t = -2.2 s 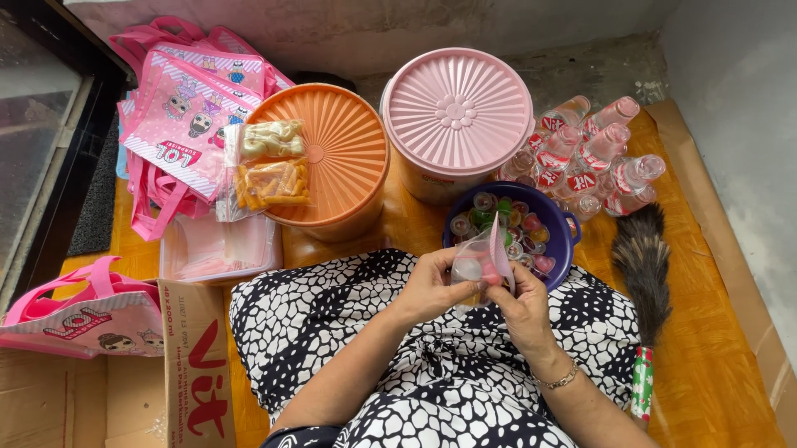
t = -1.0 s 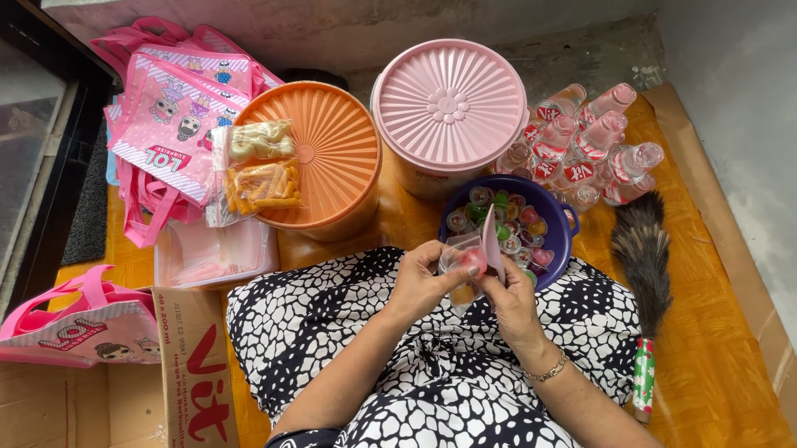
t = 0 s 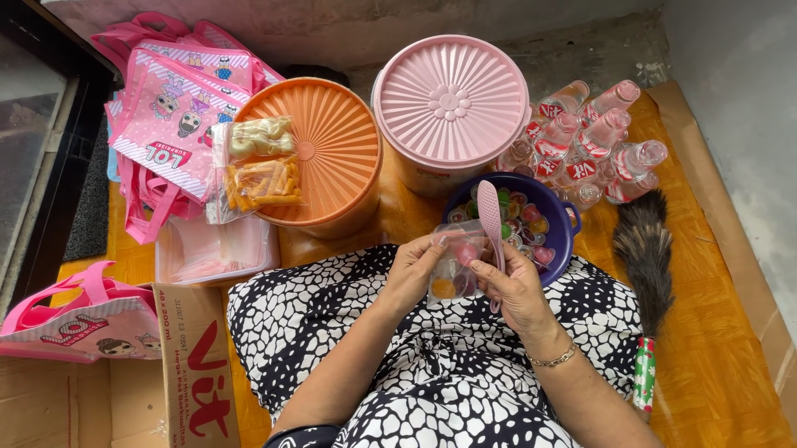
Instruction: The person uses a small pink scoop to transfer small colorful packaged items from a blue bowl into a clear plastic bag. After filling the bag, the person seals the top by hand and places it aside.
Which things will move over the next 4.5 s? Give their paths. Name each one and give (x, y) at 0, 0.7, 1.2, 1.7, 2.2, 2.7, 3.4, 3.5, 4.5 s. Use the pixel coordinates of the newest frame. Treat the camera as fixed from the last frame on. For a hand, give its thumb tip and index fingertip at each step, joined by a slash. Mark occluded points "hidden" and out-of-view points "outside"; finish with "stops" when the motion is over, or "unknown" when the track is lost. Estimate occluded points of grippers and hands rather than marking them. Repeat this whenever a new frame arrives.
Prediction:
small pink scoop: (493, 231) (510, 257) (502, 251) (473, 263) stops
clear zip bag of colorful jelly cups: (455, 263) (427, 251) (435, 255) (448, 275) (438, 256) (432, 255) (431, 255) (431, 255) (418, 261)
left hand: (450, 236)/(467, 238) (407, 222)/(422, 224) (416, 224)/(435, 225) (444, 246)/(461, 247) (459, 285)/(455, 257) (456, 274)/(443, 251) (445, 268)/(438, 249) (447, 268)/(440, 248) (440, 264)/(430, 256)
right hand: (472, 263)/(475, 249) (532, 290)/(527, 276) (514, 289)/(515, 266) (463, 256)/(462, 256) (459, 242)/(455, 242) (458, 248)/(458, 243) (459, 244)/(464, 250) (459, 245)/(462, 251) (442, 248)/(437, 255)

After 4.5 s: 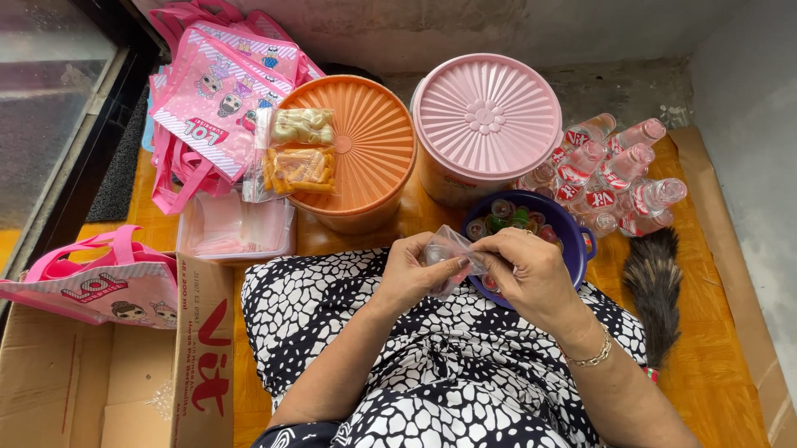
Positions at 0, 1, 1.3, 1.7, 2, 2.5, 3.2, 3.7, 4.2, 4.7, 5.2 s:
clear zip bag of colorful jelly cups: (450, 260) (461, 273) (456, 268) (460, 268) (458, 270) (460, 273) (447, 277) (442, 271) (438, 268) (426, 255) (430, 275)
left hand: (469, 266)/(460, 257) (468, 257)/(469, 254) (452, 244)/(460, 252) (456, 249)/(464, 256) (457, 248)/(468, 259) (461, 257)/(470, 268) (449, 260)/(453, 267) (434, 258)/(436, 259) (436, 257)/(436, 252) (412, 235)/(410, 235) (434, 263)/(431, 254)
right hand: (477, 249)/(471, 255) (486, 255)/(485, 251) (485, 257)/(484, 249) (489, 252)/(489, 257) (470, 262)/(469, 254) (469, 265)/(469, 265) (452, 266)/(456, 266) (441, 275)/(443, 269) (445, 260)/(443, 262) (456, 243)/(457, 243) (449, 264)/(451, 266)

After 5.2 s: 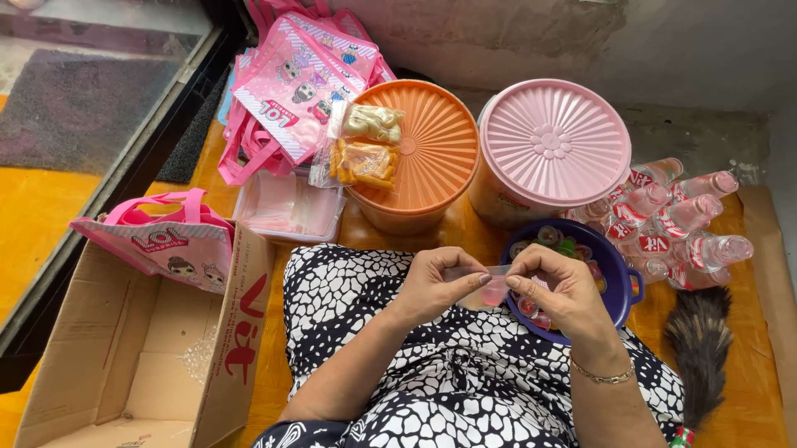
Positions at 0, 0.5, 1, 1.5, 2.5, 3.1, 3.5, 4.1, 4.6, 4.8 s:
clear zip bag of colorful jelly cups: (484, 287) (488, 298) (488, 296) (485, 295) (470, 283) (454, 270) (464, 269) (479, 266) (477, 277) (480, 280)
left hand: (491, 276)/(489, 267) (487, 289)/(486, 291) (489, 292)/(488, 288) (485, 285)/(485, 289) (471, 284)/(463, 272) (450, 253)/(450, 257) (450, 253)/(451, 258) (491, 297)/(488, 288) (493, 298)/(483, 292) (493, 305)/(485, 298)
right hand: (505, 280)/(507, 282) (495, 282)/(498, 289) (498, 280)/(497, 288) (493, 281)/(493, 293) (474, 276)/(472, 281) (468, 261)/(479, 272) (494, 266)/(503, 276) (498, 255)/(492, 230) (476, 259)/(484, 263) (474, 252)/(475, 260)

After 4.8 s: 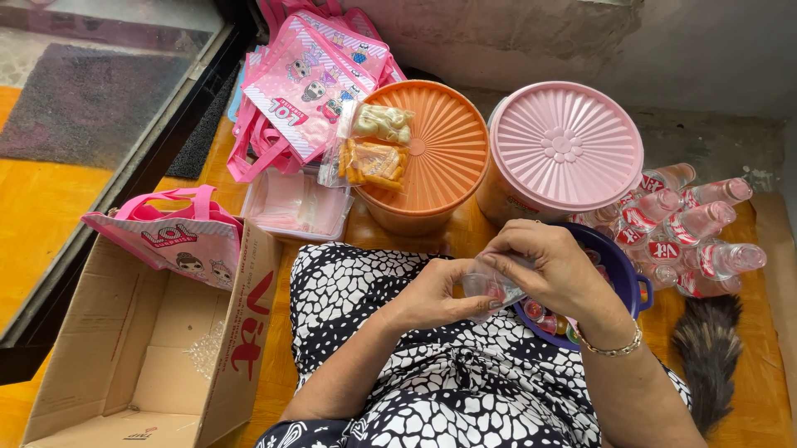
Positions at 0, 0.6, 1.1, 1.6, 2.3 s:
clear zip bag of colorful jelly cups: (489, 285) (483, 277) (464, 280) (464, 267) (417, 181)
left hand: (502, 310)/(494, 303) (491, 308)/(487, 287) (457, 261)/(460, 270) (442, 237)/(452, 258) (398, 177)/(400, 173)
right hand: (484, 257)/(484, 265) (486, 257)/(484, 265) (488, 259)/(491, 270) (497, 247)/(491, 246) (438, 183)/(440, 174)

